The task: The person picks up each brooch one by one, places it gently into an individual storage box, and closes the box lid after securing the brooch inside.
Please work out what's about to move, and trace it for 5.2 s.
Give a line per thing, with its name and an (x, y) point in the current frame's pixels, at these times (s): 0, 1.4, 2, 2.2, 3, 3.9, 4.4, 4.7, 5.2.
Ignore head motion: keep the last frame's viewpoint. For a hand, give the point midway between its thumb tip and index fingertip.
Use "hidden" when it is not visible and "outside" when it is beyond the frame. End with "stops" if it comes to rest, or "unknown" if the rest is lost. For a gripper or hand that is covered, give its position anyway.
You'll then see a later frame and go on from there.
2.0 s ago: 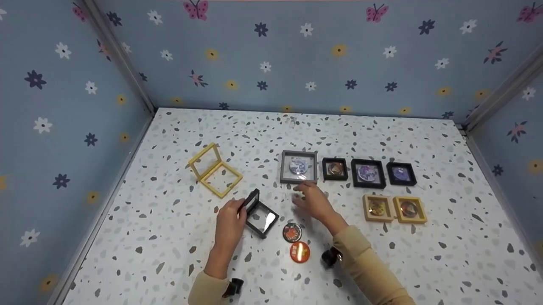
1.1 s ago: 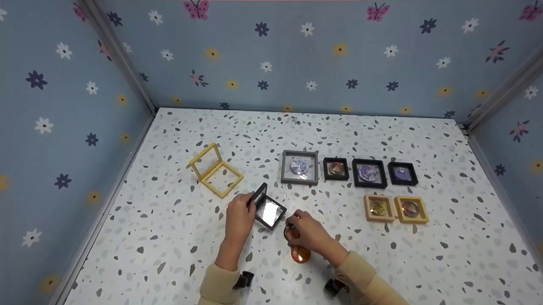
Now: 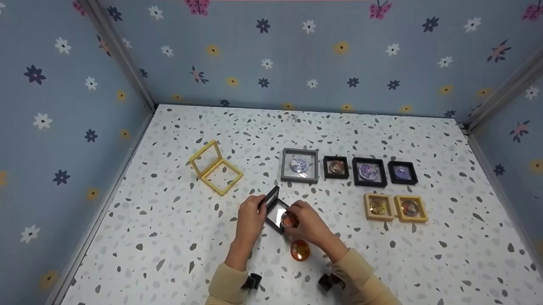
dark round brooch with red center: (289, 221) (279, 215) stops
left hand: (260, 196) (260, 198) (259, 198) (259, 198) (263, 200) (276, 214) (280, 222) stops
right hand: (280, 216) (270, 209) (276, 209) (281, 210) stops

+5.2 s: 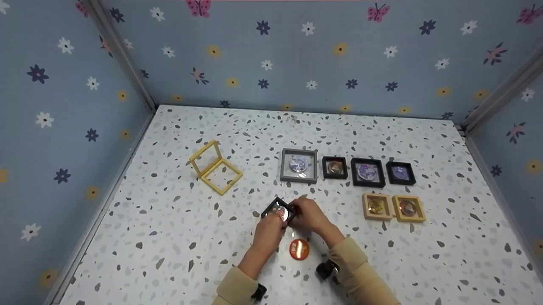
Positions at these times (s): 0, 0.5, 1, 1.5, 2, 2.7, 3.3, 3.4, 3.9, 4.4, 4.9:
small black display box: (279, 213) (279, 213) (279, 212) (280, 215) (279, 215) (286, 211) (300, 209) (302, 210) (310, 211) (318, 210) (325, 209)
dark round brooch with red center: (280, 213) (281, 213) (280, 213) (280, 215) (279, 215) (287, 211) (301, 209) (303, 209) (311, 211) (318, 210) (325, 208)
large yellow display box: (219, 173) (219, 173) (219, 173) (219, 173) (219, 173) (219, 173) (219, 173) (220, 173) (219, 174) (228, 183) (240, 191)
left hand: (278, 223) (275, 220) (279, 223) (266, 203) (239, 181) (200, 150) (191, 153) (192, 154) (193, 156) (202, 163) (215, 171)
right hand: (283, 210) (282, 211) (283, 210) (282, 213) (280, 219) (286, 216) (298, 215) (301, 215) (307, 216) (313, 216) (320, 215)

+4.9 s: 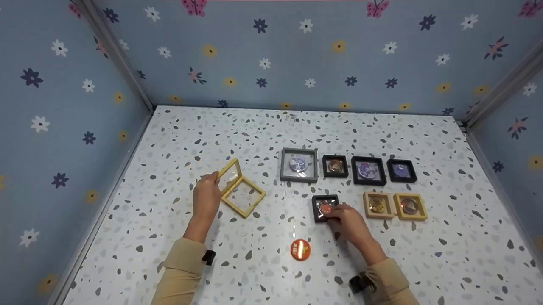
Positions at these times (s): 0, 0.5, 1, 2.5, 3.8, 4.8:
small black display box: (326, 208) (332, 205) (339, 203) (343, 204) stops
dark round brooch with red center: (326, 208) (332, 205) (338, 203) (343, 204) stops
large yellow display box: (240, 192) (256, 201) (270, 204) (283, 213) stops
left hand: (214, 172) (230, 178) (245, 181) (259, 188) stops
right hand: (321, 215) (326, 212) (332, 210) (308, 226) (292, 247) (293, 247)

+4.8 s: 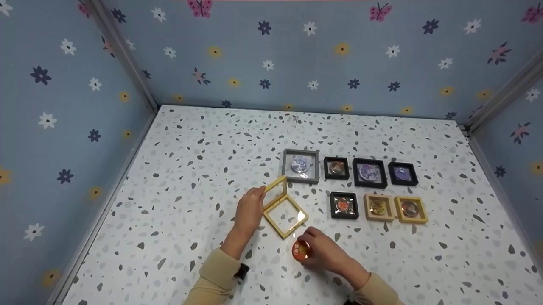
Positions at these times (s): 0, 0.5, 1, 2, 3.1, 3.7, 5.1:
orange round brooch: (301, 250) (297, 225) (291, 216) (286, 215) stops
left hand: (259, 187) (260, 187) (261, 188) (263, 191) (268, 198) (273, 205) (283, 228)
right hand: (293, 247) (289, 222) (281, 212) (276, 210) (288, 211) (295, 215) (292, 215)

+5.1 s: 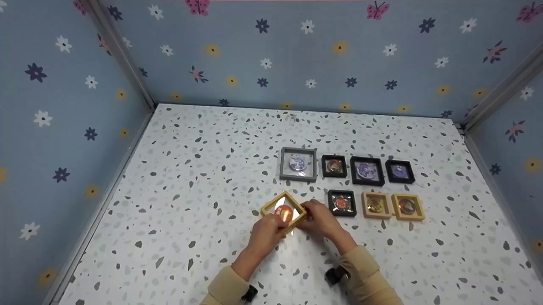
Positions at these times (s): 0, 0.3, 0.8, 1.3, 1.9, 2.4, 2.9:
orange round brooch: (283, 213) (283, 213) (283, 213) (283, 214) (286, 213) (294, 208) hidden
large yellow display box: (283, 213) (283, 213) (283, 212) (283, 212) (286, 212) (295, 208) hidden
right hand: (290, 213) (291, 212) (291, 212) (291, 212) (295, 216) (305, 222) (322, 222)

